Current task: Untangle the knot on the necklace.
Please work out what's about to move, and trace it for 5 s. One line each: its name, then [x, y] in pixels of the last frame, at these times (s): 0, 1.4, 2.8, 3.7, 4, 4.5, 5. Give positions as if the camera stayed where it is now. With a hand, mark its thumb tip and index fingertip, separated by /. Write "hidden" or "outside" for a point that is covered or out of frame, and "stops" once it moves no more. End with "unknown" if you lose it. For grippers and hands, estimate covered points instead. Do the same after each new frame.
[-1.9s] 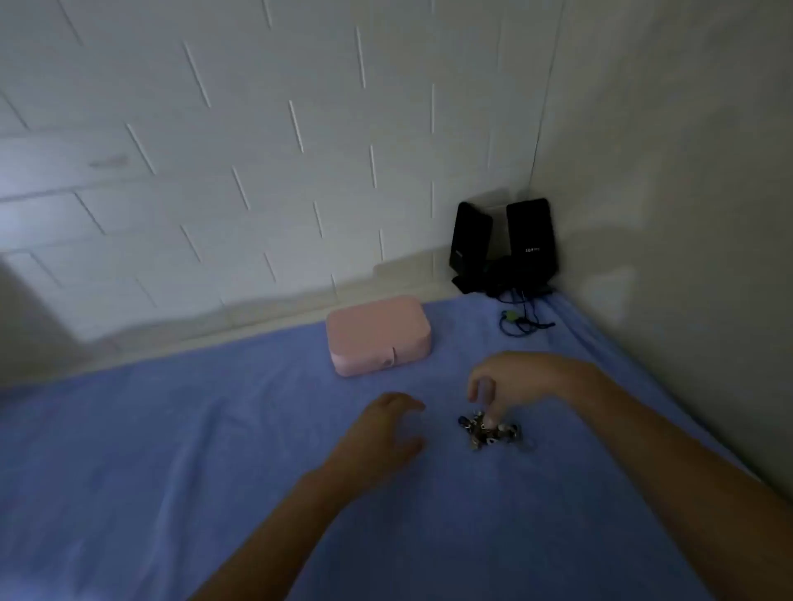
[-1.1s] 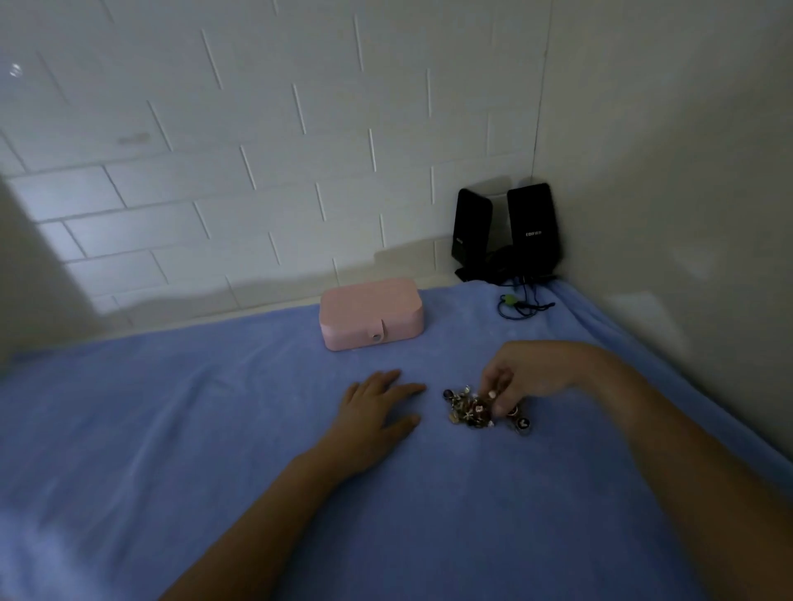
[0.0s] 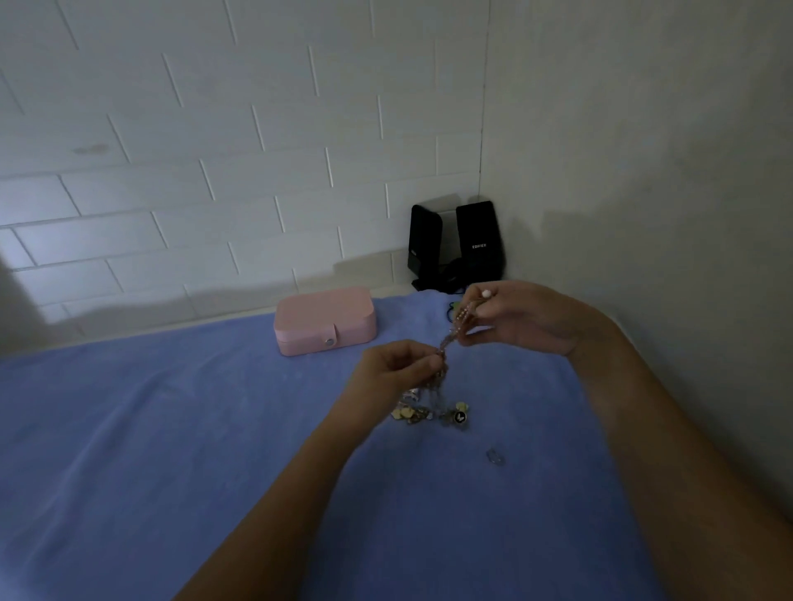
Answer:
tangled bunch of necklaces: [436, 374] [394, 422] [406, 412] [387, 410] [392, 409] [386, 410] [379, 415]
left hand: [437, 364]/[443, 366] [340, 324]/[338, 339] [413, 361]/[421, 361] [375, 322]/[397, 339] [375, 326]/[396, 343] [366, 321]/[387, 339] [358, 318]/[384, 344]
right hand: [473, 314]/[466, 318] [491, 339]/[483, 344] [426, 349]/[424, 357] [430, 324]/[419, 333] [411, 326]/[400, 334] [398, 332]/[391, 334] [389, 333]/[380, 326]

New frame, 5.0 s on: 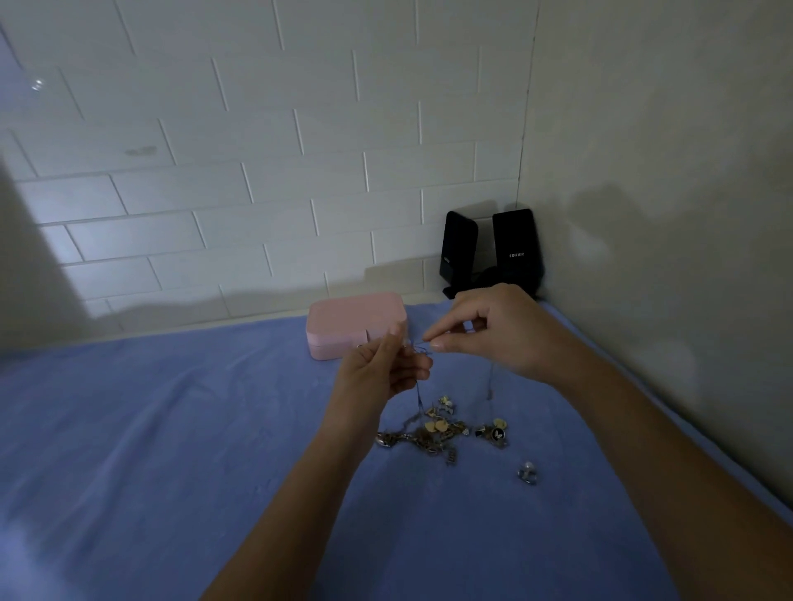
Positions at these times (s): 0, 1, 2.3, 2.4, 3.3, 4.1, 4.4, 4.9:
left hand: [397, 325]/[423, 354] [419, 340]/[430, 352] [423, 347]/[430, 357] [427, 348]/[427, 363] [412, 344]/[391, 376] [420, 355]/[435, 354] [421, 348]/[423, 354] [402, 333]/[412, 336]
right hand: [430, 343]/[422, 335] [430, 322]/[424, 334] [430, 334]/[420, 338] [430, 341]/[419, 337] [424, 368]/[404, 333] [436, 352]/[434, 338] [435, 345]/[435, 339] [421, 350]/[421, 349]

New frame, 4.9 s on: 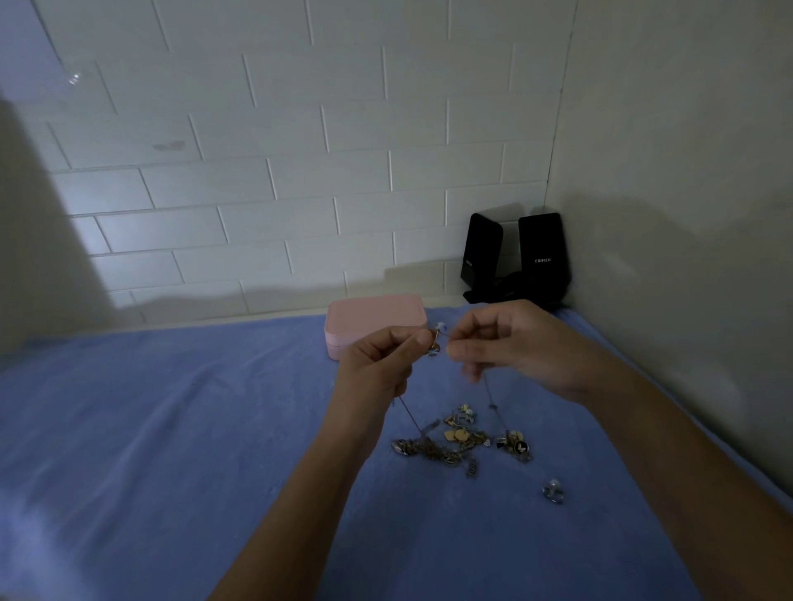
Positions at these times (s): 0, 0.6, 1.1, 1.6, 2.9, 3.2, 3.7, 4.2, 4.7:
tangled bunch of necklaces: [429, 444] [426, 446] [426, 446] [429, 447] [434, 444] [417, 447] [393, 528] [426, 551] [427, 550]
left hand: [427, 337]/[436, 340] [425, 332]/[430, 332] [427, 332]/[434, 335] [437, 338]/[433, 343] [450, 354]/[434, 394] [414, 357]/[401, 390] [417, 396]/[414, 392] [375, 415]/[389, 417] [354, 428]/[353, 408]
right hand: [447, 356]/[446, 355] [450, 330]/[444, 329] [456, 342]/[443, 344] [445, 332]/[440, 335] [514, 253]/[509, 259] [581, 210]/[576, 220] [543, 279]/[535, 297] [469, 356]/[461, 358] [433, 380]/[437, 384]

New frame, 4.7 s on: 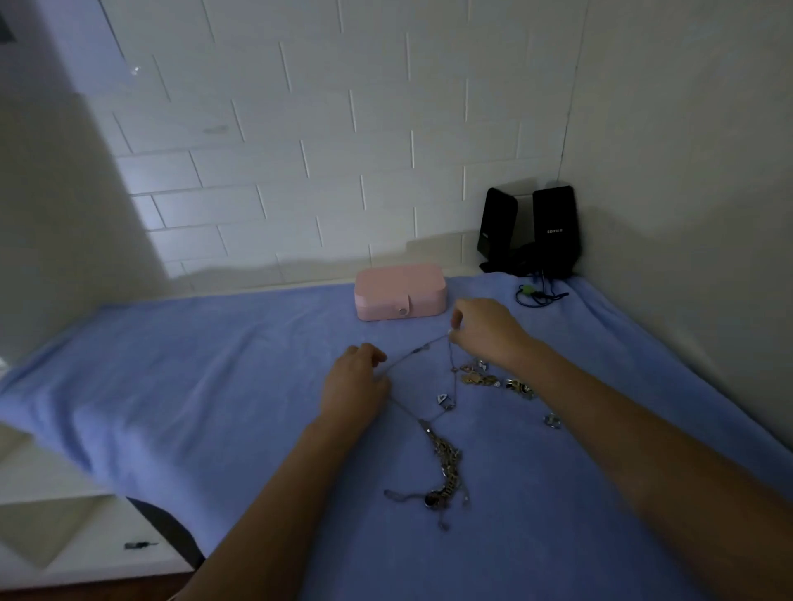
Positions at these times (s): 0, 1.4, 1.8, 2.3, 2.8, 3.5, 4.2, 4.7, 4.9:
tangled bunch of necklaces: [445, 470] [474, 369] [458, 362] [408, 385] [426, 386] [475, 360] [454, 392] [444, 388] [438, 395]
left hand: [383, 372]/[382, 357] [458, 393]/[465, 368] [442, 347]/[453, 366] [411, 331]/[417, 359] [420, 341]/[431, 353] [329, 340]/[341, 340] [430, 357]/[442, 362] [399, 329]/[403, 347] [402, 332]/[418, 326]
right hand: [451, 333]/[455, 337] [458, 352]/[443, 371] [465, 362]/[457, 359] [481, 334]/[473, 348] [438, 380]/[437, 363] [499, 295]/[492, 296] [438, 349]/[427, 348] [444, 353]/[440, 371] [435, 351]/[431, 365]

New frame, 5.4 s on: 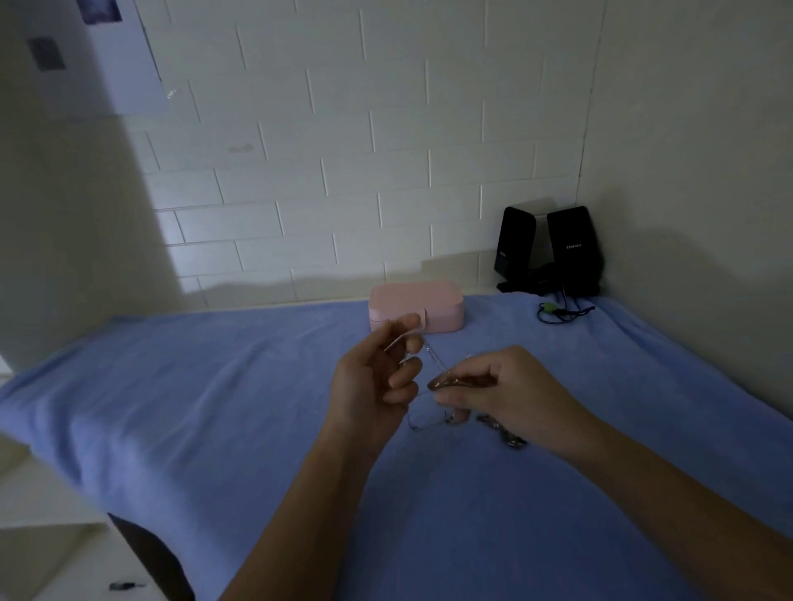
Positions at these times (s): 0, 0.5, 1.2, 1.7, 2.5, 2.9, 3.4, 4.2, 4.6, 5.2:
tangled bunch of necklaces: [454, 406] [461, 411] [475, 411] [476, 419] [504, 435] stops
thin pendant necklace: hidden hidden hidden hidden hidden hidden hidden [312, 407] [431, 388] [398, 418]
long thin silver chain: hidden hidden hidden hidden [419, 353] [421, 370] [452, 405] [458, 350] [433, 367] [438, 324]
left hand: [398, 326]/[421, 325] [381, 327]/[397, 325] [428, 352]/[442, 355] [436, 340]/[439, 369] [304, 354]/[292, 366] [276, 375]/[280, 369] [348, 345]/[291, 330] [386, 315]/[384, 356] [380, 318]/[387, 328] [365, 334]/[367, 317]
right hand: [433, 391]/[428, 393] [448, 376]/[426, 391] [484, 322]/[462, 350] [518, 330]/[478, 323] [541, 306]/[513, 303] [542, 330]/[536, 363] [516, 321]/[496, 343] [535, 293]/[544, 325] [528, 303]/[487, 315] [571, 316]/[523, 280]

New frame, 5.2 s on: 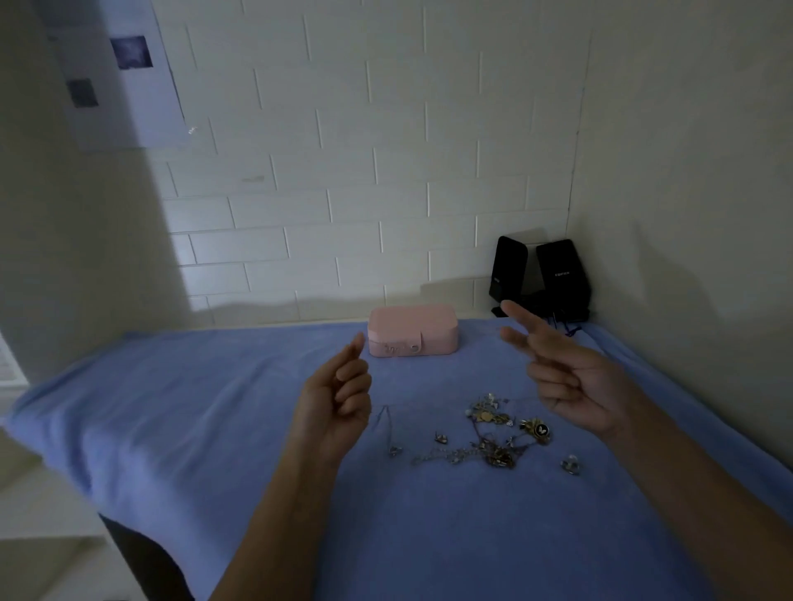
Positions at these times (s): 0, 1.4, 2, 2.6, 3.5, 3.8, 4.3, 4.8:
tangled bunch of necklaces: [494, 454] [494, 454] [494, 454] [494, 454] [494, 454] [494, 454] [464, 458] [434, 461]
thin pendant necklace: [389, 434] [369, 428] [336, 341] [348, 296] [306, 375] [303, 412] [259, 430] [259, 430]
long thin silver chain: [428, 348] [372, 369] [391, 364] [421, 366] [393, 388] [393, 388] [402, 397] [411, 424]
left hand: [362, 356]/[365, 340] [319, 395]/[309, 419] [294, 272]/[303, 285] [317, 205]/[324, 219] [292, 329]/[294, 347] [278, 418]/[265, 440] [360, 411]/[354, 402] [357, 382]/[348, 387]
right hand: [544, 344]/[506, 310] [383, 414]/[385, 410] [380, 409]/[384, 415] [352, 412]/[357, 433] [322, 475]/[284, 481] [308, 511]/[294, 516] [382, 488]/[361, 500] [427, 461]/[428, 455]

